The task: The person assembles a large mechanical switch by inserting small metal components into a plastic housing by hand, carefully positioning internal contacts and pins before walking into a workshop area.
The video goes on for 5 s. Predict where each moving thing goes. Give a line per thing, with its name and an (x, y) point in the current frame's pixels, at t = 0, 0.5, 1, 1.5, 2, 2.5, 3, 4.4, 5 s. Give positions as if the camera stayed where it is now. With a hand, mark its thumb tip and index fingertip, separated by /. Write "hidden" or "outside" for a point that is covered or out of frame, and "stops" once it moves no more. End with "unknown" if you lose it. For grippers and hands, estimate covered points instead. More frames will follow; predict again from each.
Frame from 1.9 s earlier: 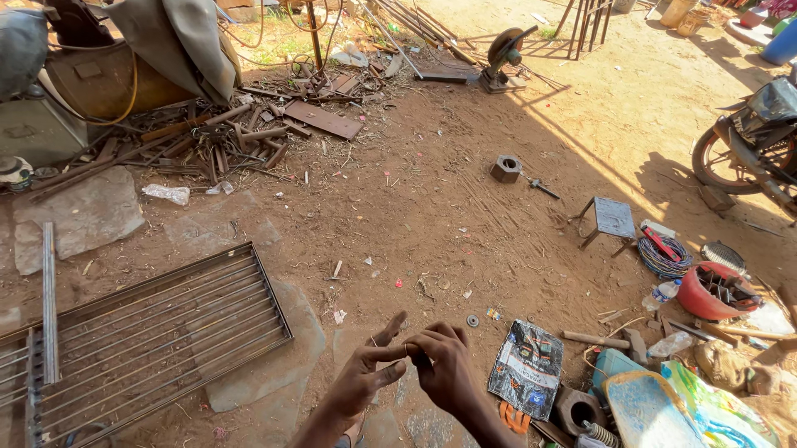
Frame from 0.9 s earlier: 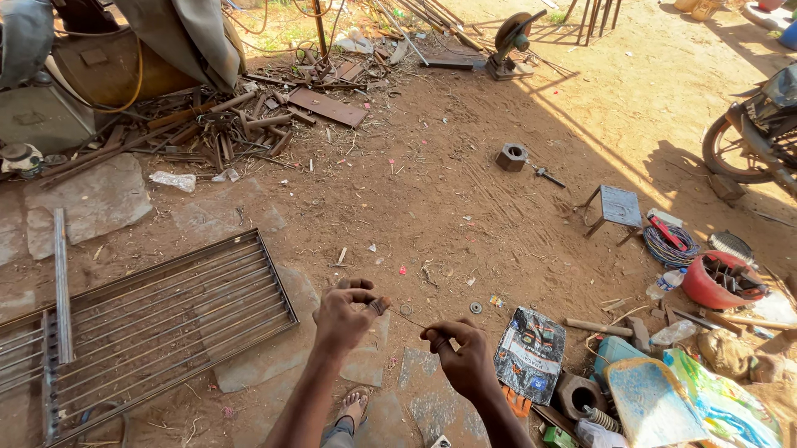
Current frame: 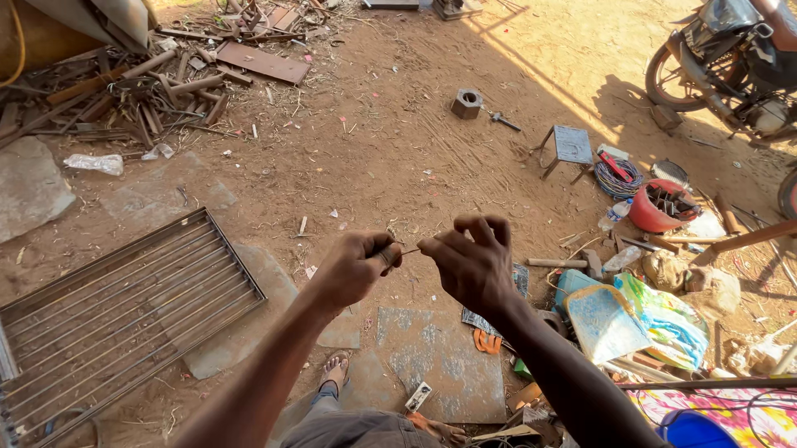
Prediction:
thin copper wire: (410, 250) (451, 240) (442, 258) (444, 259) (476, 258) (461, 268) (467, 281) (428, 271) hidden
left hand: (398, 246)/(396, 264) (428, 257)/(430, 276) (435, 262)/(431, 267) (437, 255)/(439, 265) (444, 268)/(445, 250) (451, 273)/(449, 277) (460, 272)/(457, 268) (426, 284)/(429, 280) (391, 261)/(381, 239)
right hand: (430, 245)/(423, 245) (468, 210)/(468, 203) (452, 258)/(446, 252) (457, 263)/(452, 258) (481, 264)/(479, 266) (464, 274)/(467, 275) (487, 276)/(487, 278) (442, 274)/(444, 271) (454, 269)/(459, 269)

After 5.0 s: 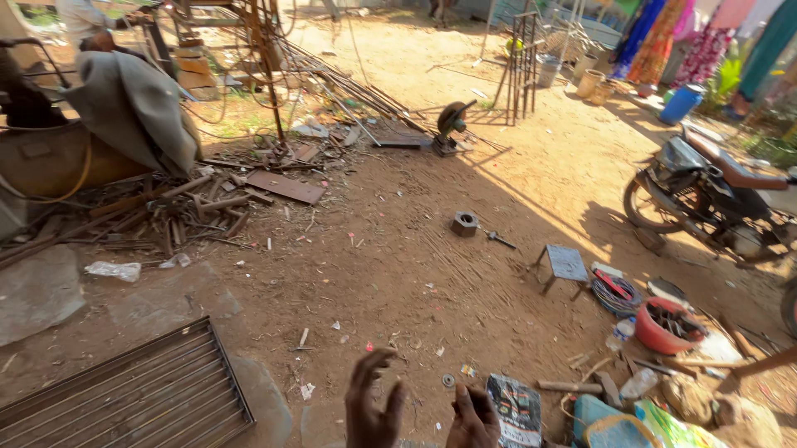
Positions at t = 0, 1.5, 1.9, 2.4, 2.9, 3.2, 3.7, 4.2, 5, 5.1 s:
thin copper wire: hidden (397, 388) (397, 392) (397, 397) (378, 369) (387, 356) (395, 361) (397, 345) (393, 399) (384, 403)
left hand: (401, 379)/(391, 355) (387, 395)/(383, 392) (392, 398)/(389, 396) (386, 403)/(383, 403) (373, 372)/(378, 374) (375, 358)/(372, 365) (391, 355)/(387, 353) (365, 360)/(367, 350) (382, 391)/(378, 403) (374, 390)/(375, 390)
right hand: (463, 388)/(468, 388) (457, 384)/(456, 369) (452, 392)/(450, 366) (587, 400)/(581, 341) (385, 391)/(374, 359) (404, 359)/(395, 350) (406, 363)/(397, 365) (412, 345)/(410, 340) (408, 396)/(407, 392) (406, 406)/(403, 403)

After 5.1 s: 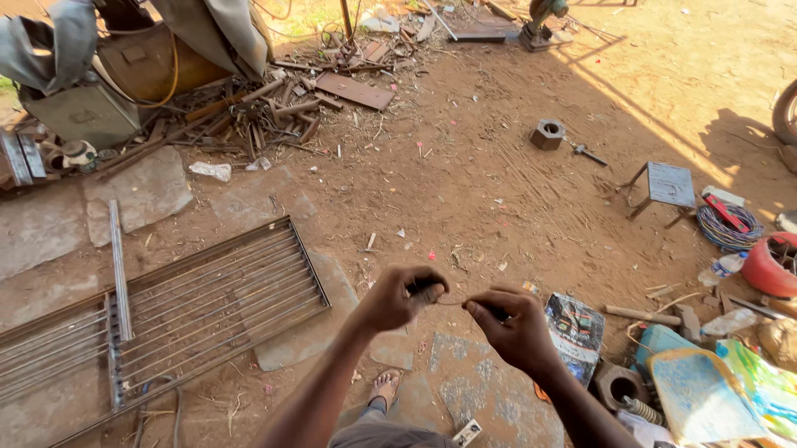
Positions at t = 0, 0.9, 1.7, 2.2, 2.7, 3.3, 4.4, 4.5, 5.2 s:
thin copper wire: (451, 304) (463, 297) (451, 294) (463, 293) (464, 287) (465, 276) (468, 279) (479, 280) (477, 290)
left hand: (442, 291)/(443, 291) (455, 294)/(460, 281) (449, 307)/(449, 304) (458, 285)/(462, 280) (452, 287)/(456, 287) (460, 281)/(457, 303) (460, 281)/(454, 306) (470, 303)/(469, 328) (472, 293)/(469, 289)
right hand: (472, 309)/(470, 306) (472, 294)/(465, 299) (468, 294)/(463, 290) (474, 295)/(464, 308) (475, 285)/(474, 281) (481, 278)/(471, 273) (474, 274)/(480, 278) (482, 260)/(496, 275) (490, 287)/(491, 284)

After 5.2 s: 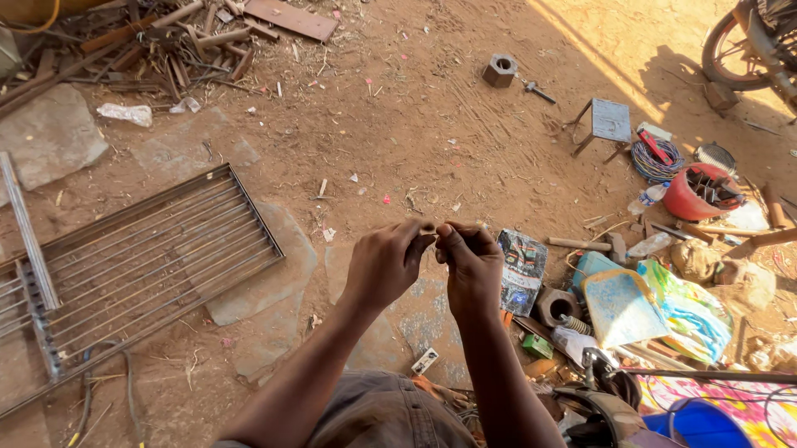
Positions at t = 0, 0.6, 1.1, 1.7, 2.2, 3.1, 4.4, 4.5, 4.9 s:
thin copper wire: (436, 233) (446, 231) (446, 245) (443, 236) (450, 252) (427, 230) (414, 239) (413, 238) (423, 272)
left hand: (432, 237)/(428, 232) (437, 234)/(443, 225) (440, 251)/(441, 228) (426, 239)/(434, 226) (439, 254)/(438, 267) (422, 243)/(436, 228) (406, 251)/(407, 242) (408, 248)/(409, 239) (418, 281)/(425, 281)
right hand: (449, 229)/(449, 226) (455, 236)/(453, 227) (457, 239)/(455, 235) (455, 240)/(457, 236) (469, 241)/(456, 241) (447, 241)/(449, 237) (423, 239)/(423, 242) (424, 240)/(423, 244) (436, 278)/(432, 279)

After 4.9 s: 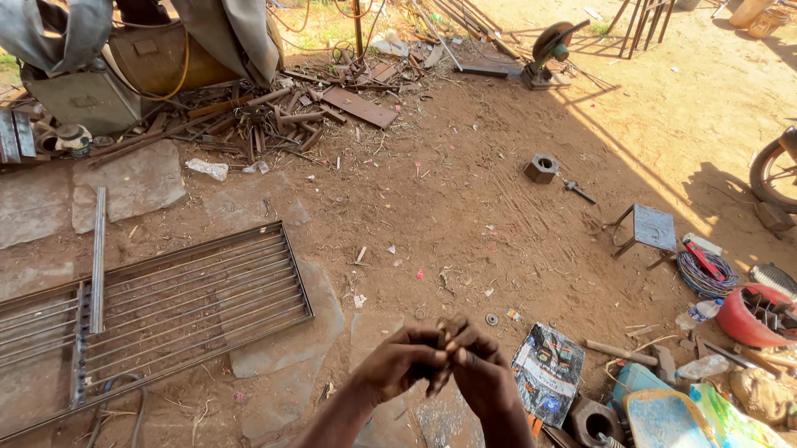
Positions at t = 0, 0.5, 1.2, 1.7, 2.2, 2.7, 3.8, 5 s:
thin copper wire: (448, 345) (449, 325) (448, 327) (454, 320) (452, 364) (447, 335) (449, 336) (495, 343)
left hand: (442, 353)/(449, 355) (451, 344)/(445, 322) (442, 327)/(440, 333) (448, 332)/(445, 320) (443, 370)/(446, 378) (443, 339)/(441, 334) (443, 337)/(441, 334) (482, 338)/(484, 348)
right hand: (460, 353)/(456, 353) (454, 336)/(457, 336) (448, 337)/(454, 340) (466, 327)/(463, 319) (469, 366)/(463, 370) (457, 337)/(451, 337) (462, 338)/(464, 339) (511, 347)/(511, 346)

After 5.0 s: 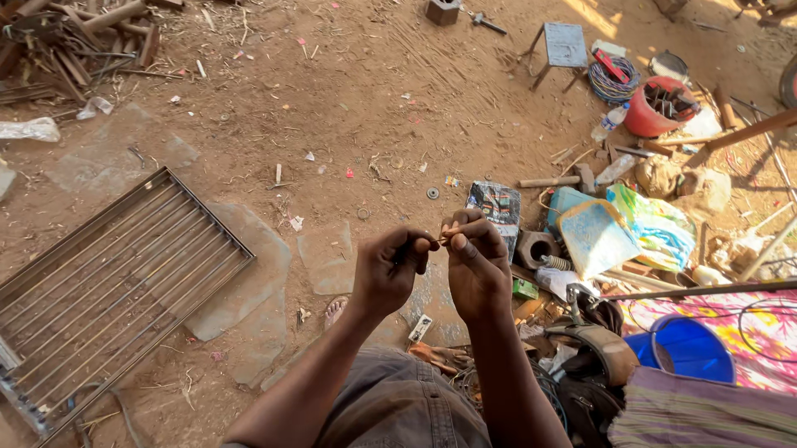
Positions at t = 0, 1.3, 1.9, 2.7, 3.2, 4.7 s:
thin copper wire: (442, 240) (472, 238) (480, 250) (482, 261) (469, 280) hidden
white plastic switch housing: (420, 329) (420, 329) (420, 329) (420, 329) (420, 329) (428, 220)
left hand: (427, 238)/(431, 247) (469, 250)/(456, 261) (479, 250)/(476, 263) (481, 256)/(472, 266) (466, 271)/(455, 276) (401, 207)/(380, 182)
right hand: (459, 241)/(459, 239) (486, 235)/(484, 236) (481, 254)/(487, 253) (489, 263)/(495, 265) (473, 290)/(481, 294) (422, 239)/(450, 191)

